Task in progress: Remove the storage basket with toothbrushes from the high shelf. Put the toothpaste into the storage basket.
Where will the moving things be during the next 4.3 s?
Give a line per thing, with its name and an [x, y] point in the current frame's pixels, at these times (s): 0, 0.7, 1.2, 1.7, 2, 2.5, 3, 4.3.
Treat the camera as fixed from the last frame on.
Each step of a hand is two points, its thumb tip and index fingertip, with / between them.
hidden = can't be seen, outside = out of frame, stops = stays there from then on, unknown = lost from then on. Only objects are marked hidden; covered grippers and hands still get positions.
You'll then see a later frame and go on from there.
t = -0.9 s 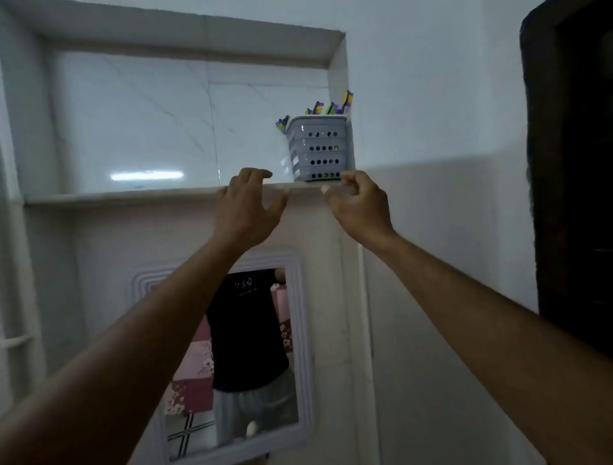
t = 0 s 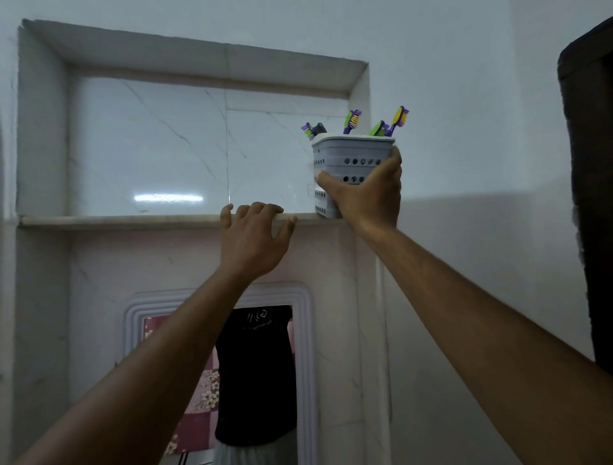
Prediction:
gray storage basket with toothbrushes: [351, 173] [364, 369] outside outside outside outside outside outside
left hand: [292, 217]/[279, 213] [296, 348]/[287, 329] outside outside outside outside outside outside
right hand: [318, 173]/[386, 149] [341, 369]/[396, 322] outside outside outside outside outside outside

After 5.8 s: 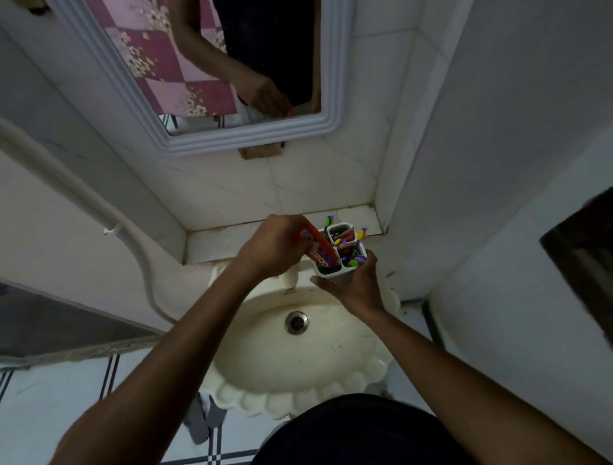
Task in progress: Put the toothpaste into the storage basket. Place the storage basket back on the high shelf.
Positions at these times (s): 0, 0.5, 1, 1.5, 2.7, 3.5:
gray storage basket with toothbrushes: [341, 255] [339, 255] [347, 252] [434, 189] hidden hidden
orange-red toothpaste tube: [318, 245] [330, 263] [338, 235] [434, 130] hidden hidden
left hand: [311, 241]/[311, 236] [316, 239]/[316, 240] [299, 237]/[296, 232] [333, 211]/[312, 187] unknown
right hand: [311, 279]/[357, 248] [311, 277]/[359, 248] [321, 262]/[374, 234] [406, 188]/[484, 132] unknown

